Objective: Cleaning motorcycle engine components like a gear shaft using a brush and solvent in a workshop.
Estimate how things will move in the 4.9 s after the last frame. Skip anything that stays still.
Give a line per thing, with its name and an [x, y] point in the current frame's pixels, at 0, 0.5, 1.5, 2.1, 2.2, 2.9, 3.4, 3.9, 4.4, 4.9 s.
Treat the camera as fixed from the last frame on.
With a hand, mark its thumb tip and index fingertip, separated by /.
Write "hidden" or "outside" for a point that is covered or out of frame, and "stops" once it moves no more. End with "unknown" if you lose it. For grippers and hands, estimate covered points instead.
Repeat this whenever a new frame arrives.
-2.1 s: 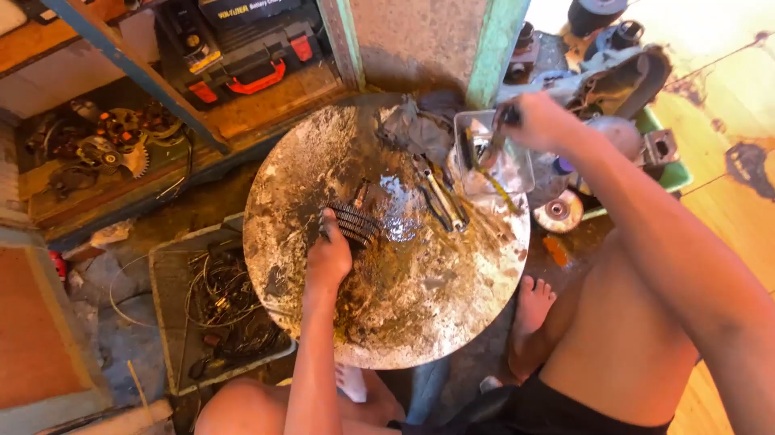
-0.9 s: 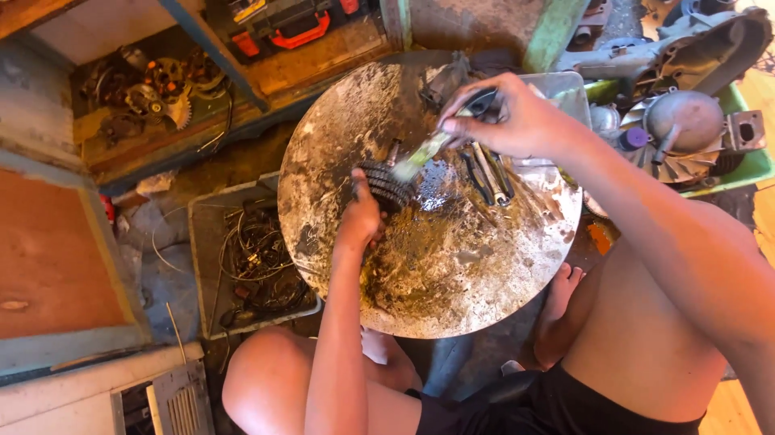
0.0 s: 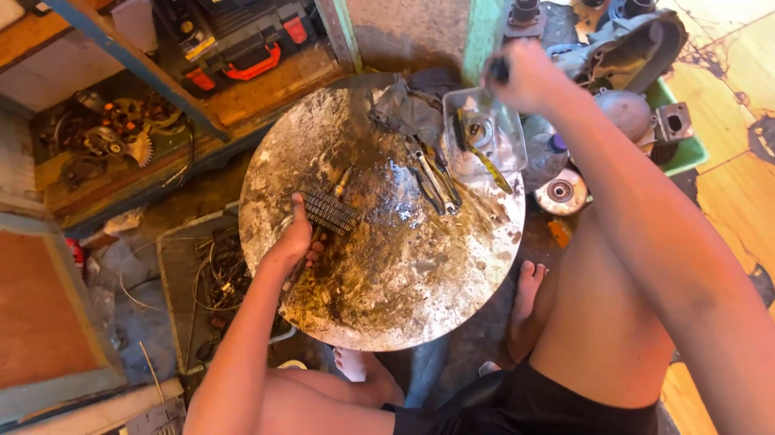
metal gear shaft with stacked gears: [326, 213] [329, 206] [340, 200] [329, 206] [330, 205] [330, 210] stops
paintbrush with black handle: [494, 77] [446, 85] [336, 170] [493, 66] [501, 87] [430, 93] [337, 152] [339, 151] [478, 94] [485, 91]
left hand: [299, 192]/[300, 212] [300, 184]/[306, 207] [296, 178]/[327, 212] [298, 183]/[310, 216] [300, 184]/[309, 215] [321, 184]/[328, 199] [355, 204]/[317, 221] [365, 210]/[306, 208] [359, 213]/[307, 187] [360, 213]/[309, 187]
right hand: [502, 86]/[496, 90] [446, 72]/[451, 76] [346, 158]/[343, 156] [492, 59]/[496, 64] [513, 88]/[499, 90] [441, 87]/[469, 54] [342, 142]/[341, 142] [342, 145]/[341, 145] [490, 101]/[479, 96] [489, 96]/[486, 98]

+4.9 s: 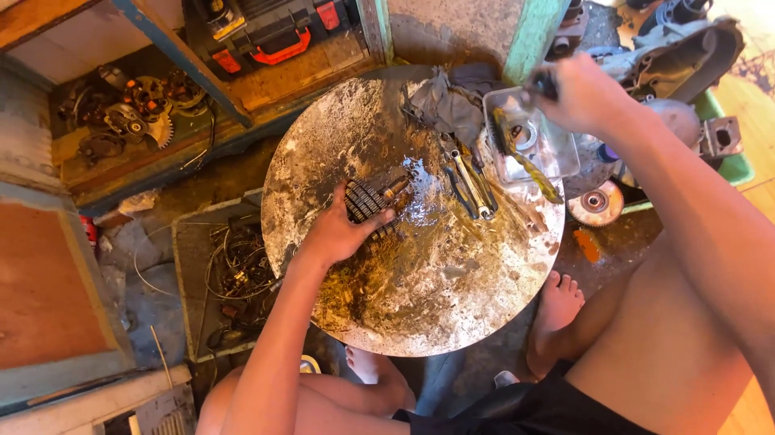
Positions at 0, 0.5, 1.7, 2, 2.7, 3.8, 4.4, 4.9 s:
paintbrush with black handle: [535, 91] [436, 147] [550, 93] [527, 105] [437, 137] [414, 178] [427, 168] [437, 137]
left hand: [395, 212]/[338, 179] [388, 209]/[339, 187] [387, 216]/[335, 181] [386, 215]/[334, 179] [382, 209]/[334, 186] stops
right hand: [539, 96]/[534, 99] [431, 136]/[449, 131] [565, 106]/[554, 104] [530, 119]/[527, 111] [440, 124]/[441, 117] [426, 172]/[432, 159] [436, 170]/[444, 161] [444, 117]/[451, 118]

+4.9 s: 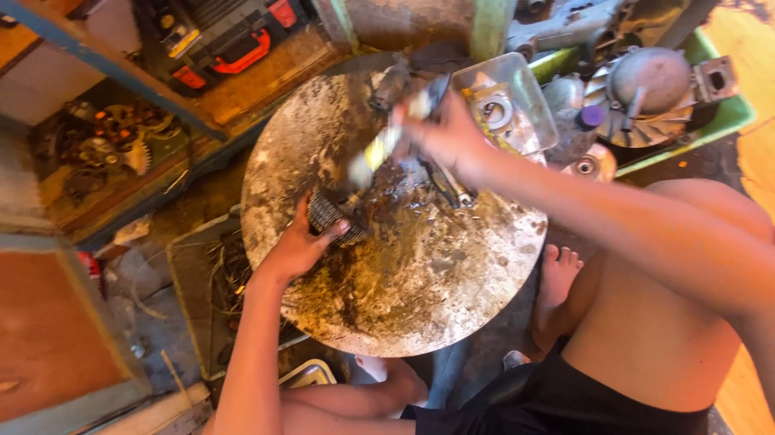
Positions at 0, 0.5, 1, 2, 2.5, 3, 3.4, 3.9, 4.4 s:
paintbrush with black handle: [392, 135] [483, 86] [476, 80] [361, 176] [386, 212] [368, 175] [374, 169] [387, 179] [403, 162]
left hand: [347, 218]/[306, 197] [348, 224]/[304, 190] [348, 224]/[303, 190] [354, 239]/[317, 197] [352, 242]/[314, 197] [358, 242]/[319, 196] [362, 245]/[320, 192] [357, 238]/[315, 192] [355, 235]/[312, 193]
right hand: [394, 113]/[404, 112] [482, 96]/[488, 102] [475, 80]/[490, 93] [355, 176]/[361, 169] [389, 219]/[385, 215] [370, 178]/[367, 178] [376, 161]/[374, 166] [390, 175]/[387, 177] [407, 154]/[403, 155]

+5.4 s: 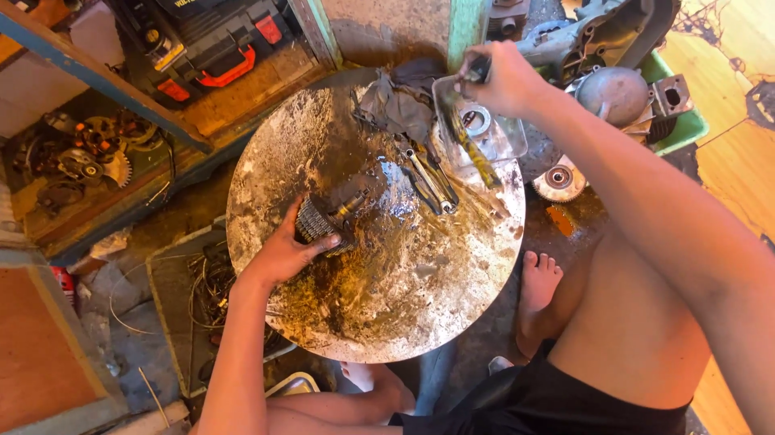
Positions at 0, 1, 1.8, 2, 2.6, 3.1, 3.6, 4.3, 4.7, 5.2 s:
metal gear shaft with stacked gears: [318, 225] [317, 226] [318, 222] [319, 218] [319, 210] [323, 196] [321, 196] [315, 195] stops
paintbrush with black handle: [470, 77] [448, 86] [374, 184] [370, 184] [370, 180] [503, 48] [488, 87] [338, 196] [337, 213] [358, 244]
left hand: [339, 236]/[301, 191] [337, 239]/[299, 190] [337, 233]/[298, 197] [337, 220]/[293, 196] [319, 196]/[288, 209] [314, 219]/[311, 243] [307, 233]/[303, 247] [312, 260]/[302, 255] stops
right hand: [467, 91]/[462, 86] [432, 97]/[449, 72] [378, 178]/[379, 184] [379, 184]/[376, 183] [375, 181]/[370, 184] [493, 48]/[495, 60] [496, 92]/[495, 91] [346, 209]/[340, 205] [345, 232]/[338, 219] [379, 252]/[368, 252]

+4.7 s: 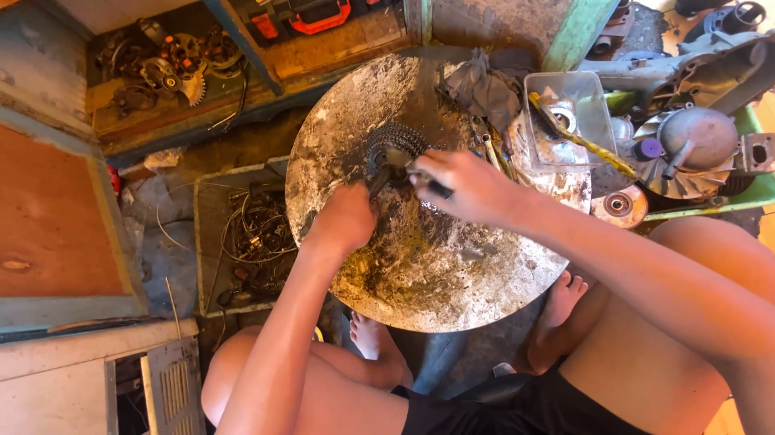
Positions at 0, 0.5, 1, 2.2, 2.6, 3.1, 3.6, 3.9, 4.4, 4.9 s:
metal gear shaft with stacked gears: [395, 156] [391, 157] [390, 150] [392, 160] [390, 160] [386, 161] [386, 163] [386, 160] [384, 159] [379, 160]
paintbrush with black handle: [414, 174] [417, 212] [416, 193] [575, 96] [574, 102] [417, 149] [388, 221] [408, 194] [402, 191] [393, 181]
left hand: [372, 215]/[363, 206] [374, 210]/[360, 205] [372, 207]/[359, 200] [360, 217]/[353, 200] [358, 218]/[351, 198] [355, 213]/[345, 200] [356, 235]/[342, 213] [357, 236]/[347, 212] [349, 237]/[337, 230] [340, 246]/[331, 242]
right hand: [418, 194]/[413, 181] [435, 226]/[424, 224] [429, 220]/[411, 209] [578, 105]/[582, 102] [582, 112]/[589, 116] [431, 146]/[423, 141] [399, 232]/[394, 226] [417, 216]/[413, 212] [409, 215]/[407, 210] [402, 197]/[398, 194]

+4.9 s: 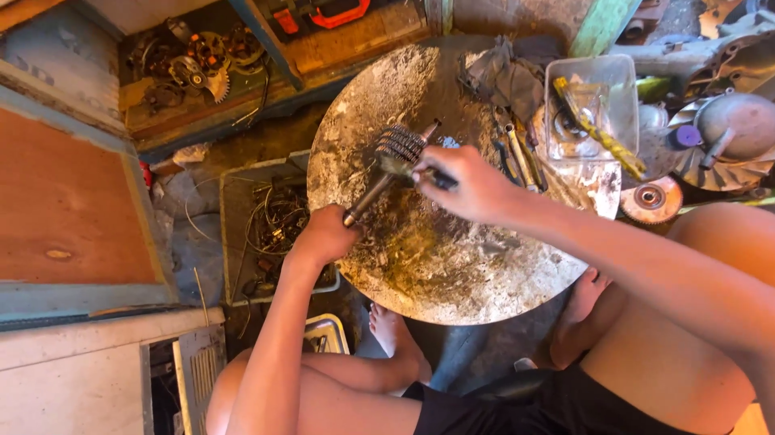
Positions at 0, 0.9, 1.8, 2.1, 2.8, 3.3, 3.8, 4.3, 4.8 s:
metal gear shaft with stacked gears: [401, 152] [407, 150] [405, 149] [409, 149] [404, 161] [404, 161] [404, 160] [436, 160] [706, 152]
paintbrush with black handle: [415, 173] [400, 201] [418, 178] [412, 233] [630, 85] [575, 113] [588, 117] hidden hidden
left hand: [362, 237]/[352, 233] [329, 180]/[355, 215] [357, 207]/[361, 216] [354, 195]/[364, 203] [391, 197]/[380, 202] [395, 208]/[380, 215] [393, 201]/[379, 196] [414, 198]/[400, 192] [661, 205]/[623, 220]
right hand: [425, 189]/[420, 185] [409, 206]/[407, 204] [430, 199]/[421, 192] [422, 252]/[415, 249] [640, 98]/[635, 91] [565, 137]/[570, 108] [444, 147]/[426, 134] [478, 165]/[491, 147] outside

